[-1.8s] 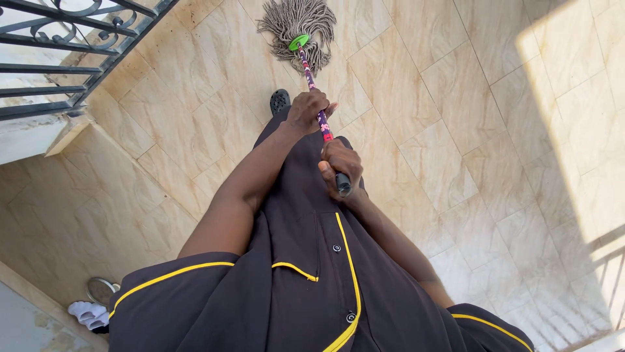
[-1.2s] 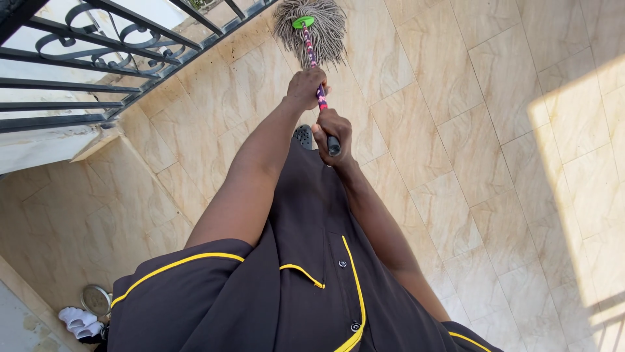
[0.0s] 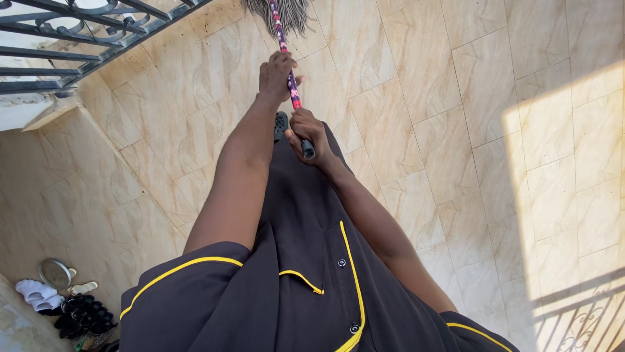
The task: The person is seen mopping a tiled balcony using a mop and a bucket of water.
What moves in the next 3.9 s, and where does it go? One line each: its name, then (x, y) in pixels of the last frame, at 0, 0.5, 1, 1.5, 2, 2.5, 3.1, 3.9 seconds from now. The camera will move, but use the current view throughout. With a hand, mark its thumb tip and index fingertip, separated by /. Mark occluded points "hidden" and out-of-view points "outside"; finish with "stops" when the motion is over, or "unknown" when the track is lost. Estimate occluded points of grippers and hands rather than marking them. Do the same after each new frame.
string mop with patterned handle: (282, 45) (312, 91) (297, 41) (268, 20) (323, 20) (350, 53) (325, 109) (422, 185)
left hand: (300, 79)/(294, 68) (342, 114)/(321, 123) (321, 81)/(303, 86) (301, 69)/(288, 63) (334, 59)/(327, 54) (366, 89)/(344, 90) (345, 118)/(333, 124) (403, 202)/(391, 188)
right hand: (285, 131)/(298, 137) (320, 174)/(342, 181) (286, 132)/(300, 144) (284, 107)/(297, 124) (302, 116)/(315, 126) (347, 139)/(353, 154) (367, 173)/(379, 189) (370, 231)/(376, 247)

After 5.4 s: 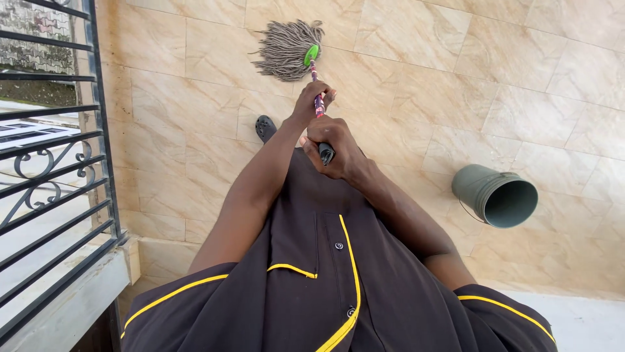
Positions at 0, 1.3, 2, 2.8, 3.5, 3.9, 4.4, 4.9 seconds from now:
string mop with patterned handle: (314, 77) (340, 66) (434, 105) (567, 192) (563, 180) outside outside outside
left hand: (334, 91)/(327, 92) (340, 91)/(326, 91) (411, 126)/(410, 119) (516, 198)/(509, 190) (526, 184)/(507, 179) (583, 187)/(568, 181) (589, 186)/(595, 178) (588, 202)/(580, 189)
right hand: (304, 142)/(323, 148) (344, 142)/(360, 148) (421, 162)/(429, 175) (575, 237)/(567, 247) (620, 238)/(606, 243) outside outside outside

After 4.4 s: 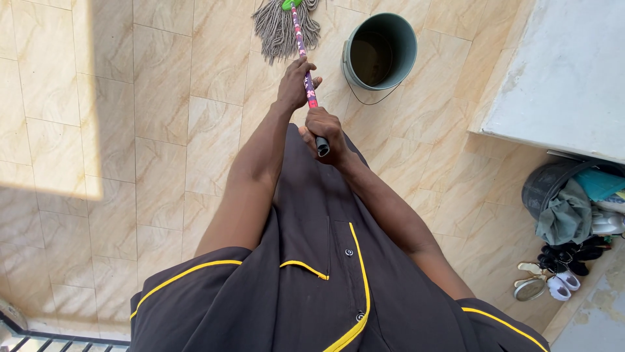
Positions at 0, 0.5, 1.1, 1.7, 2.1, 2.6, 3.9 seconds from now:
string mop with patterned handle: (301, 47) (293, 95) (314, 67) outside (325, 64) (265, 140) (312, 83)
left hand: (320, 81)/(313, 68) (331, 109)/(316, 120) (342, 65)/(331, 82) (361, 26)/(347, 29) (346, 75)/(331, 89) (299, 125)/(291, 139) (348, 105)/(328, 112)
right hand: (300, 129)/(315, 136) (343, 129)/(351, 143) (372, 75)/(384, 86) (370, 64)/(379, 69) (378, 98)/(378, 114) (299, 137)/(306, 149) (346, 139)/(355, 151)

